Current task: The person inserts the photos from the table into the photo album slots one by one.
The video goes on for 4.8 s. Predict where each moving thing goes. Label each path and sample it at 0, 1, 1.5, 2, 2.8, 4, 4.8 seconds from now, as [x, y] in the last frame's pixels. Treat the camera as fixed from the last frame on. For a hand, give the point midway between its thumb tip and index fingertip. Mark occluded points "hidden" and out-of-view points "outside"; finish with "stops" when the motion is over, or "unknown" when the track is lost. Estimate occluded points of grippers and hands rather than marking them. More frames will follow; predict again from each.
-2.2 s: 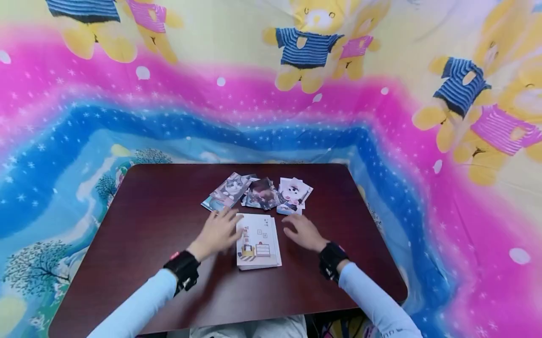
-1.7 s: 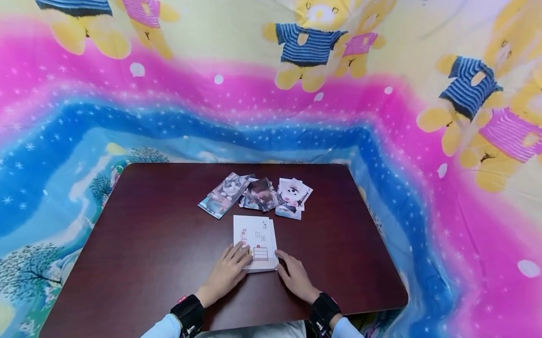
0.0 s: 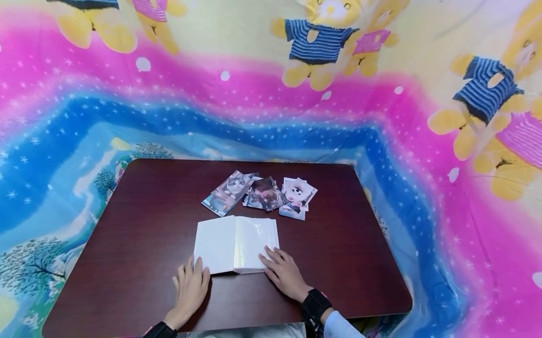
gray and white cat photo: [232, 188] [231, 189] [231, 189] [231, 185] [249, 224] [260, 198] [252, 195]
left hand: [203, 261] [220, 196] [215, 190] [216, 187] [230, 234] [253, 244] [253, 243]
right hand: [262, 264] [261, 265] [262, 265] [261, 263] [258, 235] [275, 196] [264, 191]

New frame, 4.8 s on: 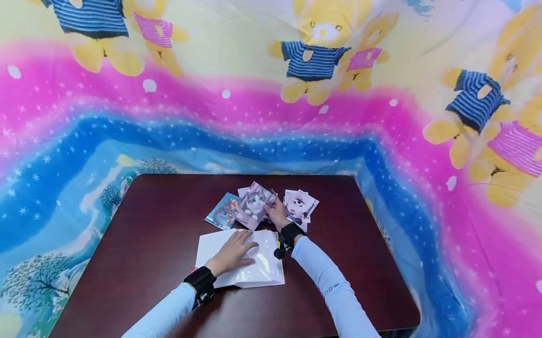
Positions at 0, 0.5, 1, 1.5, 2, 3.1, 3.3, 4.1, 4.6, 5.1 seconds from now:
gray and white cat photo: [255, 206] [255, 208] [259, 210] [257, 214] [253, 218] [252, 250] [251, 250] [247, 250] hidden hidden
left hand: [257, 254] [256, 254] [255, 253] [254, 251] [255, 252] [245, 274] [245, 274] [238, 254] [209, 244] [214, 258]
right hand: [266, 202] [267, 206] [272, 206] [270, 210] [261, 204] [260, 226] [260, 226] [253, 219] [222, 256] [262, 249]

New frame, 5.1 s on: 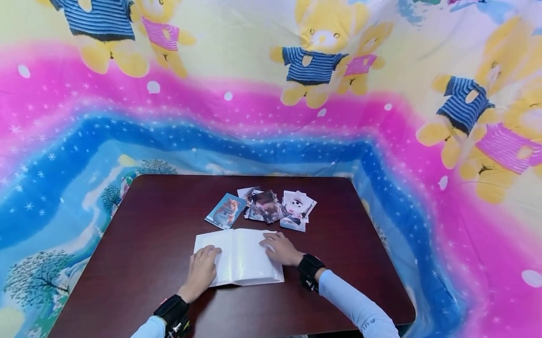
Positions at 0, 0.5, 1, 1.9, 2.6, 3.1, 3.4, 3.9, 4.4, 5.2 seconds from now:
blue hamster photo: [226, 211] [227, 210] [226, 210] [236, 196] [249, 235] [258, 228] [260, 207] [257, 202] [257, 210] [255, 214]
left hand: [216, 256] [216, 217] [215, 220] [219, 202] [235, 227] [241, 239] [252, 252] stops
right hand: [263, 247] [280, 249] [284, 253] [265, 224] [257, 240] [270, 216] [275, 203] [272, 200] [271, 203] [263, 198]

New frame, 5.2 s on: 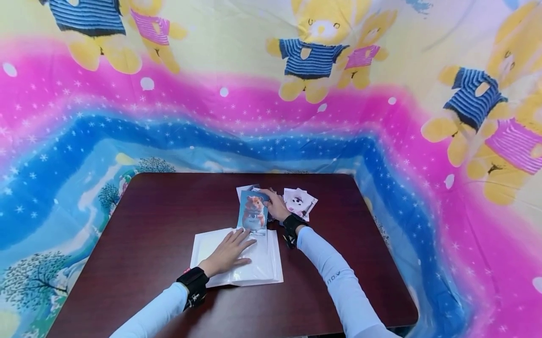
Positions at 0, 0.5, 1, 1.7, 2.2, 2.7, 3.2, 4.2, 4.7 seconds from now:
blue hamster photo: [253, 213] [249, 224] [250, 241] [251, 250] [250, 248] [241, 246] hidden hidden hidden
left hand: [253, 251] [252, 253] [251, 253] [252, 252] [248, 248] [242, 232] [218, 224] [207, 243] [228, 245]
right hand: [262, 197] [255, 204] [254, 218] [251, 232] [256, 224] [245, 217] [224, 229] [261, 233] [269, 226]

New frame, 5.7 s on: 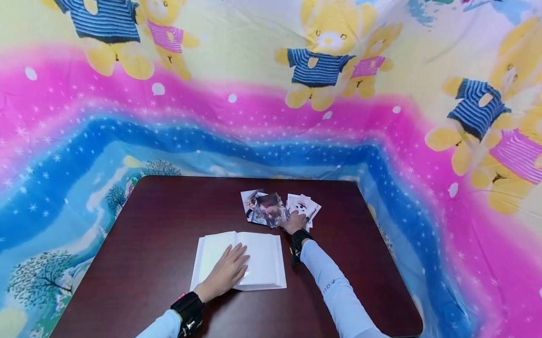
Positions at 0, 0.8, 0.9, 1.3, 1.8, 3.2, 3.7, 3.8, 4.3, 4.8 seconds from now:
dark portrait photo: [270, 209] [275, 210] [277, 212] [273, 224] [269, 252] [266, 212] [258, 208] [258, 208] [259, 209] [260, 215]
left hand: [248, 262] [252, 260] [253, 258] [244, 231] [251, 241] [250, 246] [255, 252] stops
right hand: [286, 221] [289, 208] [289, 207] [287, 209] [276, 227] [274, 215] [265, 212] [265, 213] [266, 215] [268, 218]

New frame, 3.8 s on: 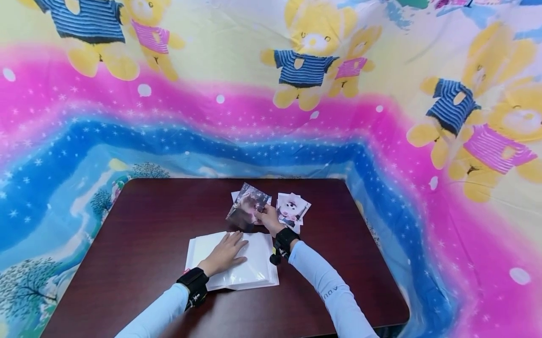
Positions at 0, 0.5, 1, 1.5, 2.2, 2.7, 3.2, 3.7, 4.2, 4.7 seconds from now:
dark portrait photo: [248, 207] [250, 209] [251, 214] [250, 214] [247, 216] [245, 224] [246, 230] [245, 241] [245, 247] [245, 250]
left hand: [246, 251] [246, 250] [245, 250] [246, 249] [252, 263] [254, 274] stops
right hand: [255, 212] [257, 214] [259, 217] [259, 216] [258, 201] [256, 207] [255, 211] [252, 218] [254, 222] [252, 228]

